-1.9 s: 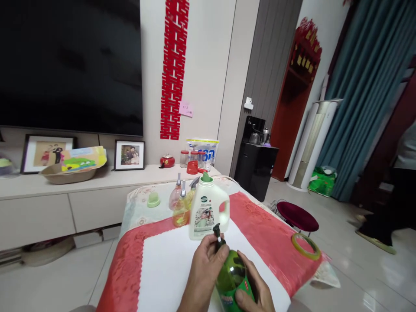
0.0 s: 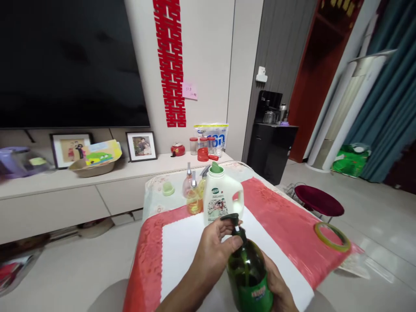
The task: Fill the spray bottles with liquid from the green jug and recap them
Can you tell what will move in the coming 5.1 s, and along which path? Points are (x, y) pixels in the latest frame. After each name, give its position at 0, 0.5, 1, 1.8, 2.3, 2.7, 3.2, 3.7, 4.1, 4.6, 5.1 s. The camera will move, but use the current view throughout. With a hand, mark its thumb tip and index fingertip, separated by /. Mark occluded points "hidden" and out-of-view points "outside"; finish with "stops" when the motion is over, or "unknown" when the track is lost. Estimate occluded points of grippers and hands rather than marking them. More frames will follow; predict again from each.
round dark green bottle: (249, 277) (248, 263) (248, 260) (213, 249) (188, 234) (190, 235) (182, 240) (182, 240) (182, 240) (182, 240) (189, 236)
black pump cap: (235, 224) (237, 212) (240, 214) (212, 212) (188, 209) (190, 216) stops
left hand: (245, 240)/(239, 223) (248, 227)/(240, 213) (248, 231)/(244, 215) (214, 229)/(209, 212) (194, 224)/(193, 214) (193, 227)/(195, 214) (169, 252)/(163, 241) (166, 258)/(177, 302) (175, 256)/(182, 301) (183, 243)/(177, 230) (195, 238)/(185, 225)
right hand: (268, 271)/(240, 243) (269, 257)/(246, 233) (261, 287)/(246, 223) (218, 281)/(219, 215) (216, 238)/(216, 216) (207, 231)/(207, 221) (211, 255)/(210, 249) (225, 256)/(223, 290) (225, 251)/(223, 286) (203, 238)/(210, 243) (184, 228)/(195, 224)

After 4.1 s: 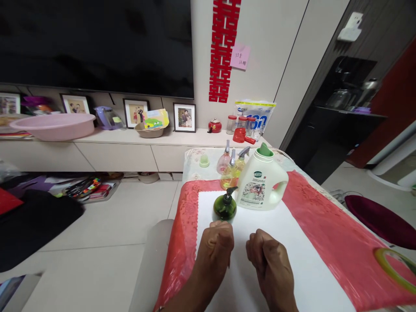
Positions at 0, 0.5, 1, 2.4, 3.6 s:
round dark green bottle: (224, 209) (224, 209) (225, 207) (240, 223) (226, 213)
black pump cap: (229, 193) (229, 193) (231, 192) (250, 201) (257, 216)
left hand: (225, 223)/(224, 261) (222, 212)/(216, 198) (228, 210)/(221, 196) (248, 240)/(239, 205) (233, 224)/(221, 198)
right hand: (270, 236)/(260, 264) (242, 215)/(246, 221) (221, 199)/(231, 199) (243, 215)/(241, 190) (260, 224)/(255, 217)

